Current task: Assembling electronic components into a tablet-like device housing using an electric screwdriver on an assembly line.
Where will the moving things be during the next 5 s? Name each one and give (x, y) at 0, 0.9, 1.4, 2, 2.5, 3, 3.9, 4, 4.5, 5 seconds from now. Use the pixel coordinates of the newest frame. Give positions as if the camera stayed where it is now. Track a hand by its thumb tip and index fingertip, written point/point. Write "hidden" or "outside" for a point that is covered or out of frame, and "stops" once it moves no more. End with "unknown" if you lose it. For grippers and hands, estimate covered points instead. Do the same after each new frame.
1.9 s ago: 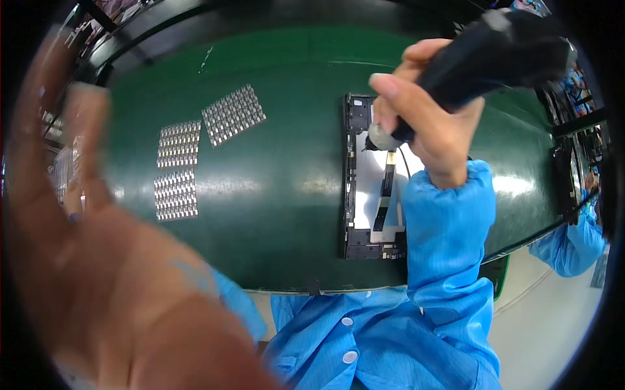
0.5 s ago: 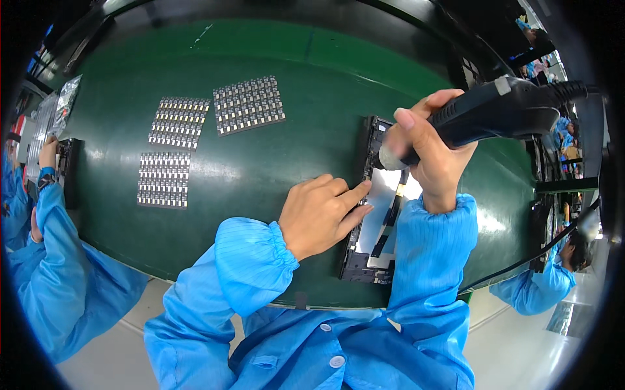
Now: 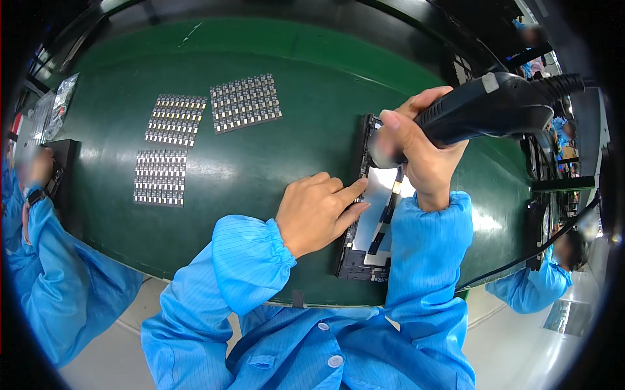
black electric screwdriver: (469, 110) (510, 188) (436, 196) (422, 204) (432, 173) (490, 182) (502, 201) (505, 205) (505, 210) (503, 210)
black tablet housing with silver panel: (386, 198) (371, 122) (311, 21) (260, 15) stops
black tablet housing with silver panel: hidden (466, 88) (466, 88) (458, 84) (421, 85) (373, 190) (369, 196) stops
sheet of small metal brackets: (246, 102) (246, 102) (246, 102) (246, 102) (246, 102) (246, 102) (266, 124) (268, 153) (261, 177) (255, 176)
left hand: (361, 208)/(363, 183) (366, 197)/(380, 178) (311, 49)/(310, 38) (425, 98)/(437, 70) (363, 94)/(394, 75) (320, 263)/(315, 207) (265, 168)/(258, 130) (258, 186)/(259, 148) (250, 173)/(247, 135) (234, 158)/(230, 149)
right hand: (383, 116)/(408, 98) (454, 178)/(479, 164) (410, 216)/(421, 194) (419, 236)/(421, 197) (427, 201)/(431, 178) (458, 174)/(471, 167) (463, 185)/(482, 176) (466, 189)/(484, 179) (467, 196)/(484, 184) (466, 197)/(484, 185)

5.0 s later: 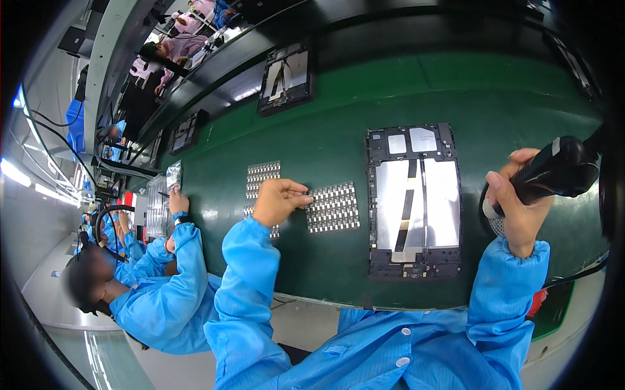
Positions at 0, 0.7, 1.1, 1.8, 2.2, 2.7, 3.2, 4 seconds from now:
black electric screwdriver: (545, 174) (580, 185) (561, 188) (551, 184) (550, 182) (538, 196) (453, 137) (424, 118)
sheet of small metal brackets: (332, 208) (317, 207) stops
left hand: (309, 198)/(307, 192) (400, 196)/(391, 196) (412, 205)/(404, 206) (380, 211)/(378, 203) (361, 205)/(357, 199) (374, 203)/(374, 197) (385, 182)/(382, 179) (386, 180)/(383, 178)
right hand: (492, 175)/(514, 152) (547, 180)/(564, 162) (508, 185)/(527, 170) (494, 183)/(513, 170) (493, 184)/(512, 170) (486, 195)/(515, 166) (386, 161)/(406, 132) (363, 148)/(378, 125)

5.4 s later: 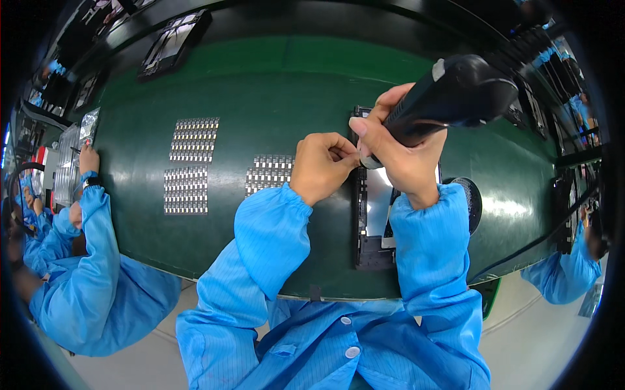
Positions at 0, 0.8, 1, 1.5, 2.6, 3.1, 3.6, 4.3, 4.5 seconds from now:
black electric screwdriver: (441, 100) (532, 195) (531, 196) (526, 192) (468, 97) (445, 84) (444, 89) (437, 84) (502, 112)
sheet of small metal brackets: (271, 178) (283, 193) (286, 200) (284, 198) (315, 190) (291, 165) (284, 164) stops
left hand: (359, 157)/(353, 156) (264, 184)/(254, 163) (263, 191)/(255, 166) (262, 201)/(255, 174) (303, 195)/(305, 192) (284, 166)/(283, 156) (267, 157)/(267, 149) (259, 164)/(272, 153) (291, 185)/(295, 170)
right hand: (355, 125)/(379, 97) (489, 186)/(506, 177) (487, 183)/(501, 175) (480, 181)/(494, 177) (394, 109)/(417, 89) (374, 99)/(396, 80) (372, 105)/(394, 87) (364, 100)/(383, 80) (428, 107)/(449, 86)

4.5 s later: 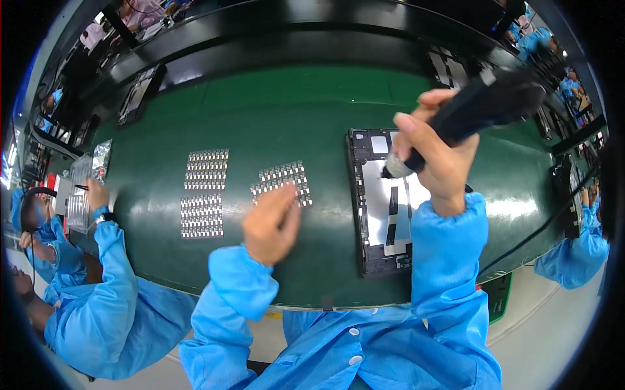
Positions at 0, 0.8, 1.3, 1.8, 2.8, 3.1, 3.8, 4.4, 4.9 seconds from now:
black electric screwdriver: (469, 112) (455, 187) (430, 207) (424, 207) (528, 187) (525, 189) (520, 184) (528, 193) (453, 127)
black tablet housing with silver panel: (398, 201) (314, 66) (251, 64) stops
black tablet housing with silver panel: (449, 70) (449, 70) (449, 70) (439, 63) (390, 210) (397, 203) stops
left hand: (292, 205)/(295, 191) (316, 99)/(312, 83) (416, 111)/(411, 77) (393, 78)/(412, 60) (361, 291)/(375, 269) (371, 280)/(384, 266) (347, 233)/(352, 227) (341, 206)/(339, 199) (350, 184)/(346, 182)
right hand: (400, 121)/(419, 98) (423, 213)/(432, 194) (432, 226)/(432, 205) (427, 228)/(424, 204) (488, 183)/(500, 176) (483, 185)/(496, 177) (475, 181)/(487, 175) (497, 189)/(511, 170) (390, 147)/(407, 127)

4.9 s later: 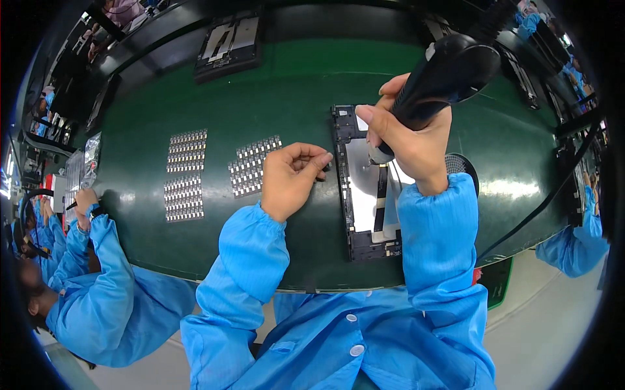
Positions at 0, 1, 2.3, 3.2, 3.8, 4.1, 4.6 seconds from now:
black electric screwdriver: (436, 88) (407, 77) (475, 103) (516, 152) stops
sheet of small metal brackets: (256, 166) (256, 166) hidden (260, 178) (270, 172) (272, 172) (264, 170)
left hand: (328, 157)/(325, 156) (342, 157)/(337, 156) (309, 151)/(299, 137) (247, 166)/(236, 160) (262, 167)/(262, 158) (260, 162)/(263, 154) (248, 160)/(253, 151)
right hand: (361, 113)/(381, 89) (328, 109)/(345, 90) (394, 119)/(417, 78) (465, 148)/(480, 140) unknown

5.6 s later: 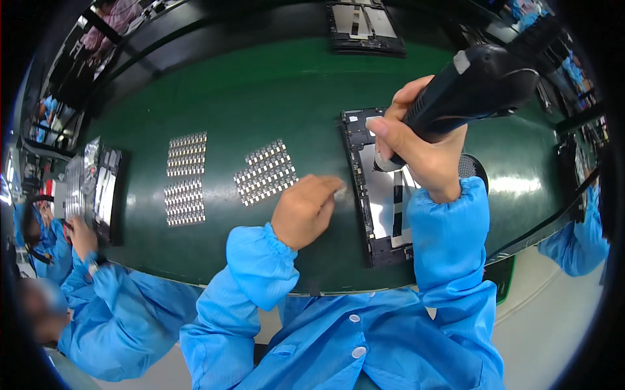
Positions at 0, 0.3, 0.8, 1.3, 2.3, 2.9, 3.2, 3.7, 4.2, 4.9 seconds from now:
black electric screwdriver: (459, 97) (456, 92) (434, 80) (431, 91) (504, 167) (435, 178) (440, 182) (439, 165) (534, 158) (534, 156)
black tablet housing with silver panel: (395, 187) (395, 187) (395, 187) (395, 187) (396, 159) (379, 42) (363, 38) stops
black tablet housing with silver panel: (364, 27) (364, 27) (364, 27) (364, 27) (364, 27) (364, 27) (319, 27) (318, 15) (392, 119) (418, 182)
left hand: (330, 195)/(341, 185) (309, 181)/(318, 167) (298, 167)/(306, 157) (296, 170)/(305, 157) (353, 227)/(370, 199) (378, 70)/(371, 54) (273, 66)/(286, 42) (273, 36)/(276, 17) (301, 163)/(326, 137) (387, 272)/(396, 255)
right hand: (373, 128)/(397, 96) (375, 117)/(397, 89) (361, 110)/(382, 81) (353, 122)/(376, 97) (448, 178)/(467, 151) (426, 202)/(437, 178) (440, 207)/(442, 177) (433, 188)/(443, 170) (489, 158)/(498, 139) (493, 148)/(504, 142)

